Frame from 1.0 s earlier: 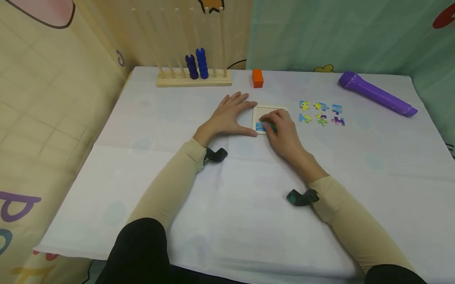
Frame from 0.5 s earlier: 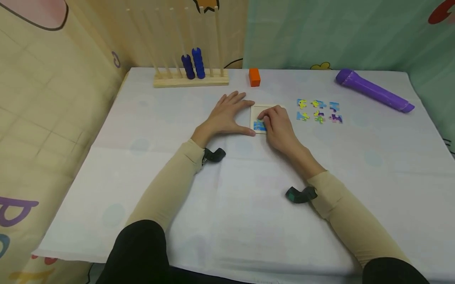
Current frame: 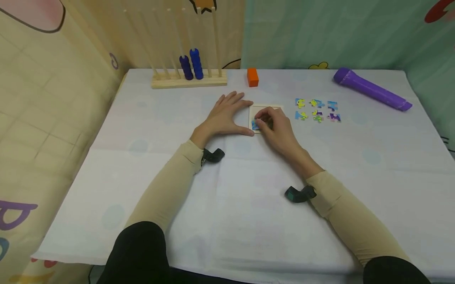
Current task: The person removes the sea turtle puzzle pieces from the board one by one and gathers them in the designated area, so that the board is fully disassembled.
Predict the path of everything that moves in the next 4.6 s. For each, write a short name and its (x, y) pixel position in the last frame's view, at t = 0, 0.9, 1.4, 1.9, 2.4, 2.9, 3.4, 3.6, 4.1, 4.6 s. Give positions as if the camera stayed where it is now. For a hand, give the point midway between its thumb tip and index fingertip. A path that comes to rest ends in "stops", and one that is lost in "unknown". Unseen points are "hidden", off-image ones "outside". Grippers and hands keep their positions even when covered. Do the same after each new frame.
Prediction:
blue corner puzzle piece: (256, 125) (294, 130) (303, 131) stops
right hand: (256, 117) (296, 121) (308, 123) (283, 119) (262, 123) (259, 127) stops

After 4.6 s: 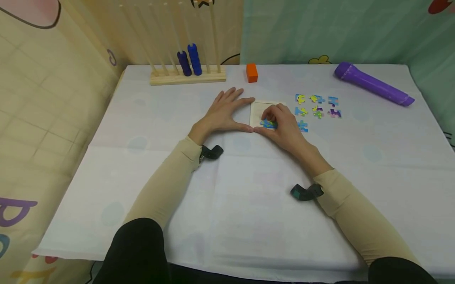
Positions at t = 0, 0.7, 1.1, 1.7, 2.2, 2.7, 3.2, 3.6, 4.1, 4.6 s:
blue and green edge puzzle piece: (268, 124) (269, 124) (269, 123) (295, 123) (322, 125) stops
right hand: (258, 123) (260, 122) (262, 121) (289, 121) (317, 123) (325, 118) (285, 122) (276, 124) (277, 123) (280, 118)

